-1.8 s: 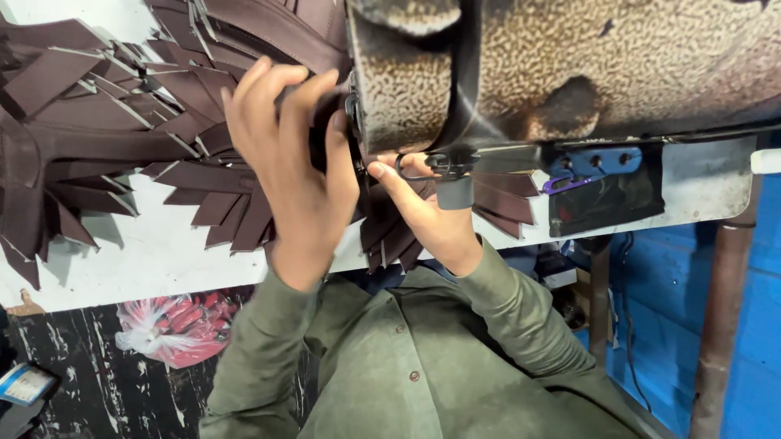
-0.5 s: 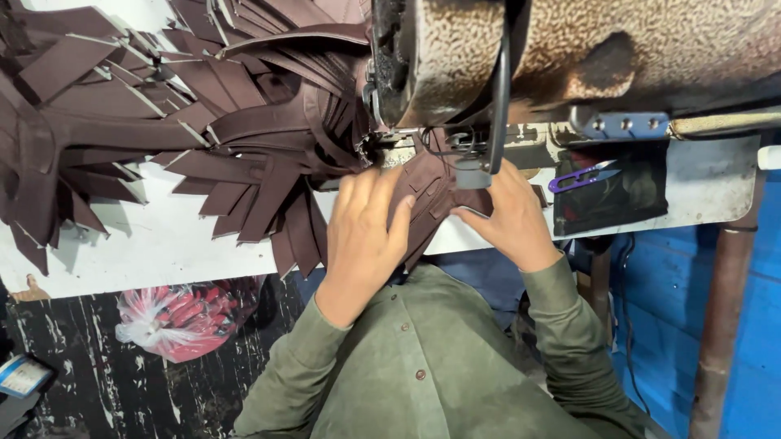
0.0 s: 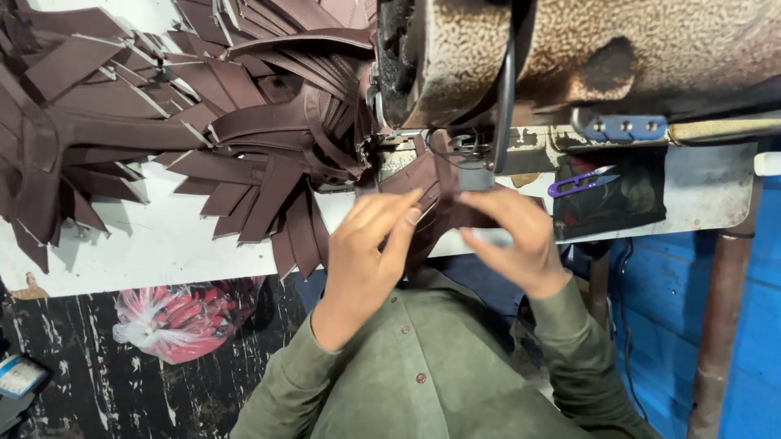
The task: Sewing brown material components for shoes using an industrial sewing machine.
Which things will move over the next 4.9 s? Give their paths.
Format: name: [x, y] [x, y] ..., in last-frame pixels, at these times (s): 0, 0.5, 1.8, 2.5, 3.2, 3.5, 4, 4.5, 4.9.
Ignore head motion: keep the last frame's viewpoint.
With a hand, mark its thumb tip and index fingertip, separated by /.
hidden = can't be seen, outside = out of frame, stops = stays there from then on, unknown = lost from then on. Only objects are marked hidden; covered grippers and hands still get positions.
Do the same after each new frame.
brown Y-shaped shoe strap: [444, 205] [400, 232] [384, 144] [383, 149] [389, 157] [385, 155] [332, 115] [331, 112] [331, 103]
left hand: [413, 213]/[410, 190] [381, 165]/[370, 115] [362, 147]/[359, 110] [365, 144]/[361, 111] [354, 102]/[369, 64] [360, 90]/[385, 61] [368, 139]/[367, 109] [361, 132]/[357, 103] [359, 130]/[360, 94]
right hand: [462, 231]/[471, 196] [390, 253]/[403, 211] [444, 160]/[420, 139] [390, 192]/[400, 134] [404, 168]/[409, 146] [398, 168]/[408, 150] [432, 156]/[445, 150] [456, 161]/[454, 147] [451, 158]/[442, 147]

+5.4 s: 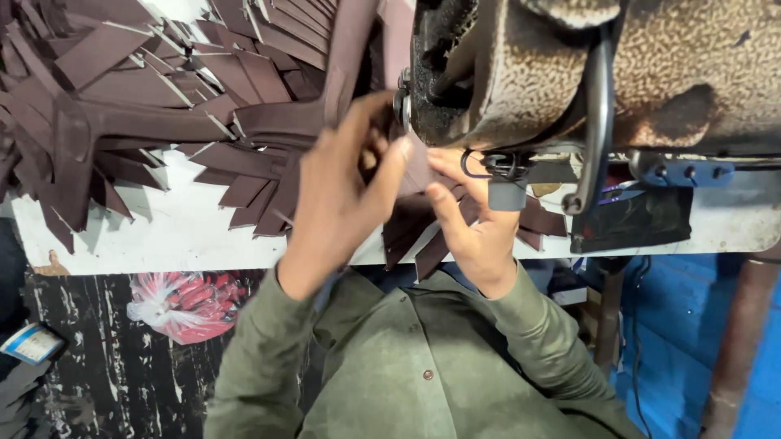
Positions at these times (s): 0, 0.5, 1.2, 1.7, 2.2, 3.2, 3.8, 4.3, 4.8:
brown Y-shaped shoe strap: [412, 161] [407, 152] [406, 119] [389, 118] [390, 98] [325, 120] stops
brown Y-shaped shoe strap: hidden hidden hidden hidden hidden [477, 204] [427, 242] [417, 211] [409, 157]
left hand: [393, 142]/[382, 84] [391, 162]/[380, 117] [379, 148]/[369, 141] [406, 198]/[396, 198] [400, 192]/[393, 195] [416, 199]/[410, 189] [421, 193]/[417, 155] [397, 144]/[388, 101] [383, 153]/[383, 120]
right hand: [437, 180]/[435, 166] [427, 182]/[431, 174] [415, 174]/[435, 182] [419, 163]/[413, 160] [414, 159]/[411, 156] [490, 218]/[497, 185] [421, 255]/[427, 225] [409, 236]/[421, 192] [422, 191]/[438, 143]

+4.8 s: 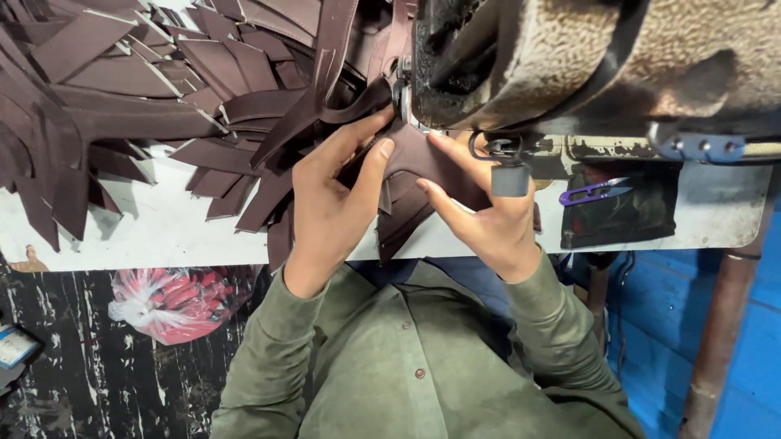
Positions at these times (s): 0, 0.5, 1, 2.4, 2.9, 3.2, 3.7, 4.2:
brown Y-shaped shoe strap: [411, 150] [417, 142] [413, 132] [415, 148] [348, 110] [352, 101] [407, 77] [417, 154]
left hand: [385, 146]/[385, 111] [393, 143]/[389, 109] [385, 137]/[384, 101] [383, 85]/[399, 54] [375, 135]/[378, 107] [377, 128]/[380, 98] [372, 90]/[397, 28] [400, 130]/[394, 99]
right hand: [424, 185]/[442, 135] [435, 170]/[455, 130] [444, 156]/[461, 142] [435, 157]/[440, 139] [472, 148]/[462, 112] [486, 134]/[470, 100] [470, 149]/[450, 134] [427, 189]/[431, 178]

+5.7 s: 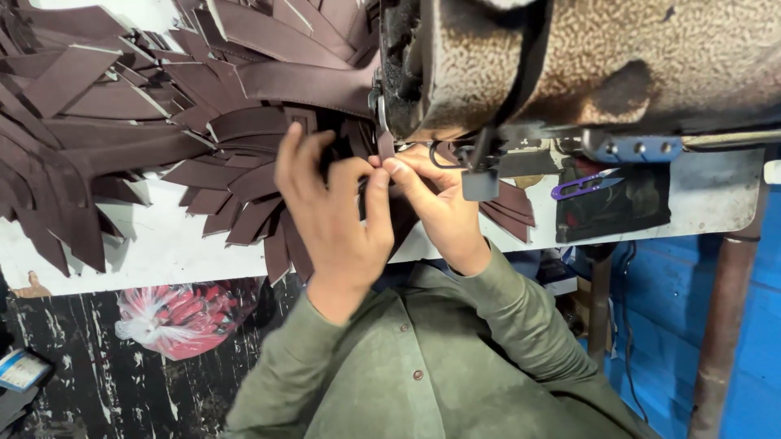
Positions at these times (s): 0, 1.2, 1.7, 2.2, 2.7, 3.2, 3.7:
brown Y-shaped shoe strap: [370, 98] [268, 87] stops
brown Y-shaped shoe strap: hidden [442, 176] [407, 248] [401, 230] [395, 185] [394, 153] [389, 143]
left hand: [377, 164]/[362, 160] [391, 177]/[381, 179] [394, 188]/[379, 138] [380, 159]/[362, 111] [374, 168]/[363, 120] [371, 146]/[360, 109] [365, 147]/[364, 109]
right hand: [392, 168]/[380, 162] [453, 197]/[473, 176] [406, 262]/[414, 231] [394, 252]/[408, 213] [402, 217]/[413, 158] [407, 186]/[425, 141] [432, 169]/[419, 155]

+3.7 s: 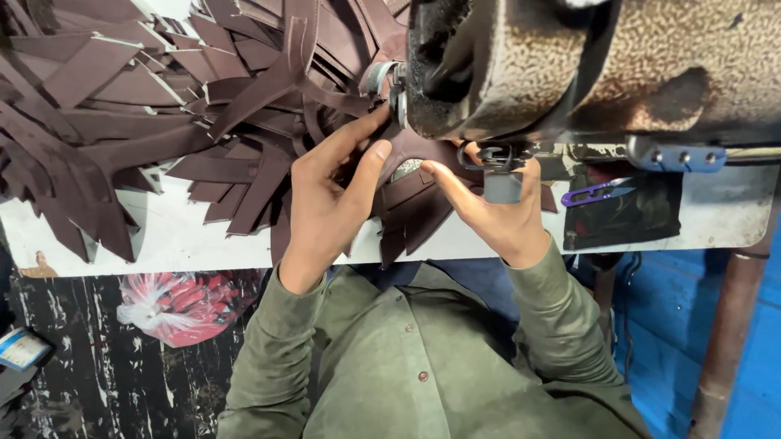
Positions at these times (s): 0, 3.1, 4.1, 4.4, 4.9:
brown Y-shaped shoe strap: [405, 144] [352, 119] [378, 88] [397, 145] [394, 154]
left hand: [383, 147]/[383, 110] [384, 131]/[380, 93] [353, 104]/[357, 47] [383, 119]/[390, 76] [383, 149]/[369, 86]

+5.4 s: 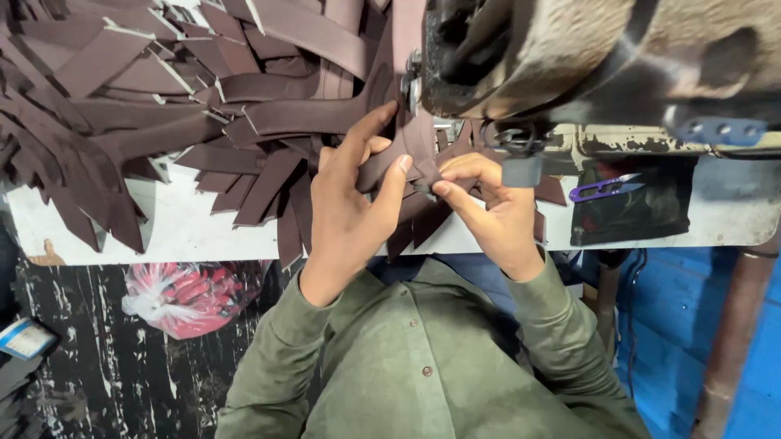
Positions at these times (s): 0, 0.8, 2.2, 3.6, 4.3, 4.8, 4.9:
brown Y-shaped shoe strap: [415, 149] [409, 75] [375, 45] [360, 57] stops
brown Y-shaped shoe strap: hidden hidden [491, 178] [439, 210] [429, 152] [422, 131] [421, 128]
left hand: [402, 164]/[385, 107] [414, 153]/[401, 153] [358, 118]/[379, 63] [421, 132]/[409, 83] [404, 148]/[405, 115] [392, 133]/[397, 104] [391, 136]/[397, 107]
right hand: [440, 187]/[445, 178] [426, 154]/[433, 157] [493, 199]/[515, 160] [422, 229]/[442, 183] [438, 188]/[462, 134] [472, 153]/[459, 141] [466, 148]/[475, 133]

